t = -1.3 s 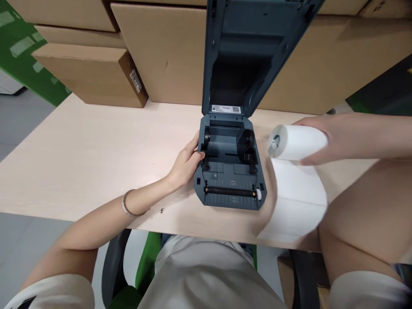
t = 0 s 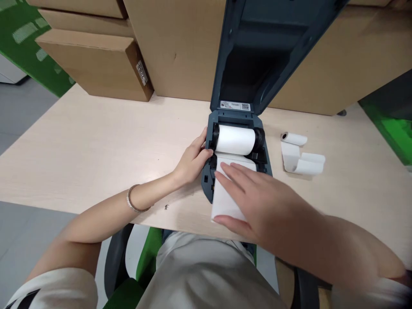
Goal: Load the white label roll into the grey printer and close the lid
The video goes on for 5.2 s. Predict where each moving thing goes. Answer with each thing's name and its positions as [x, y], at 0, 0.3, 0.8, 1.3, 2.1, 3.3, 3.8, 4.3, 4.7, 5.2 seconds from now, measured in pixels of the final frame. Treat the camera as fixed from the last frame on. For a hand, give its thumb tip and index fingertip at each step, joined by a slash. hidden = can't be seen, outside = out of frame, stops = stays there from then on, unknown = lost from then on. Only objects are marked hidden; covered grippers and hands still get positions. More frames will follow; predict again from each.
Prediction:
grey printer's hinged lid: [261, 47] [261, 47] [261, 47] [275, 28] [249, 152] [245, 154] [245, 154] [245, 154] [246, 155] hidden
left hand: [210, 151]/[218, 123] [212, 150]/[216, 125] [219, 152]/[208, 122] [222, 171]/[207, 119] [209, 143]/[196, 115] [222, 169]/[212, 115] [207, 141]/[203, 119] [197, 136]/[199, 120] [198, 135]/[206, 125] [210, 138]/[210, 129]
right hand: [217, 209]/[216, 175] [216, 221]/[217, 182] [311, 78]/[298, 68] [329, 61]/[272, 67] [271, 163]/[268, 109] [275, 116]/[301, 154] [263, 173]/[296, 191] [247, 197]/[256, 181] [251, 200]/[248, 195] unknown

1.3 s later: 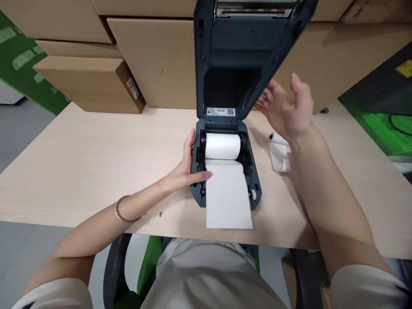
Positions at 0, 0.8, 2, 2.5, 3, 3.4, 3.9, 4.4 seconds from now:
grey printer's hinged lid: [241, 47] [233, 156] [228, 158] [228, 158] [228, 158] [228, 158] hidden hidden
left hand: [211, 175]/[194, 127] [194, 150]/[184, 124] [207, 173]/[197, 124] [193, 148]/[190, 128] [184, 144]/[188, 128] [186, 143]/[194, 133] [197, 145]/[198, 136] [203, 156]/[198, 133]
right hand: [291, 72]/[248, 77] [254, 164]/[247, 114] [235, 127]/[270, 155] [243, 174]/[273, 189] [233, 198]/[239, 182] [236, 200]/[234, 196] unknown

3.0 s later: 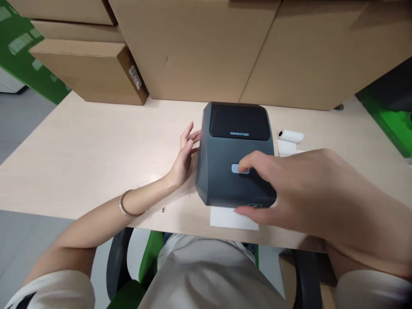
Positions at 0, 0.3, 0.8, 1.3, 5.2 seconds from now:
grey printer's hinged lid: [237, 154] [238, 155] hidden hidden [250, 45]
small white paper roll: [291, 136] [291, 136] [291, 136] [291, 136] [228, 146]
left hand: [190, 138]/[193, 122] [192, 138]/[200, 127] [203, 140]/[204, 130] [208, 151]/[204, 127] [207, 153]/[207, 126]
right hand: [241, 197]/[249, 181] [244, 200]/[242, 195] unknown

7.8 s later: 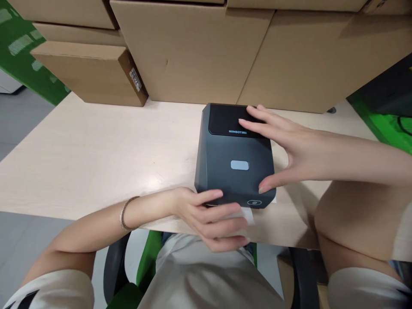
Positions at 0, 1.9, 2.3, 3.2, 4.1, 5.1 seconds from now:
grey printer's hinged lid: [237, 154] hidden [265, 48] [250, 45] stops
large white label roll: [266, 130] [266, 130] [266, 130] [266, 130] [266, 130] [299, 145]
small white paper roll: [226, 147] [226, 147] [226, 147] hidden [281, 137] hidden
left hand: [224, 235]/[236, 242] [198, 151]/[192, 123] [215, 148]/[205, 125] [202, 150]/[209, 125] stops

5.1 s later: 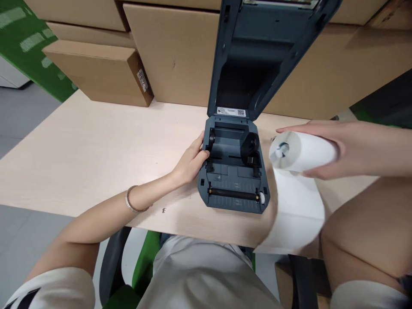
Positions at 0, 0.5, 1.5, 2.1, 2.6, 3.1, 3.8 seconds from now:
grey printer's hinged lid: [259, 52] [259, 52] [259, 52] [259, 52] [265, 44] [247, 151] [240, 159]
large white label roll: [304, 151] [237, 138] [231, 145] [232, 145] [232, 145] hidden hidden
left hand: [207, 152]/[214, 128] [208, 152]/[216, 128] [208, 152]/[216, 129] [209, 152]/[210, 130] [191, 137]/[198, 126] [190, 133]/[204, 128] [221, 167]/[203, 120]
right hand: [294, 172]/[276, 138] [240, 154]/[227, 117] [222, 198]/[218, 172] [275, 115]/[272, 125] [317, 73]/[265, 71] [277, 163]/[266, 116] [350, 90]/[349, 142]

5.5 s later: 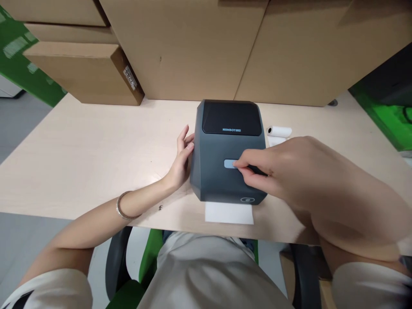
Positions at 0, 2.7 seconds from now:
left hand: [190, 140]/[189, 125] [201, 148]/[205, 129]

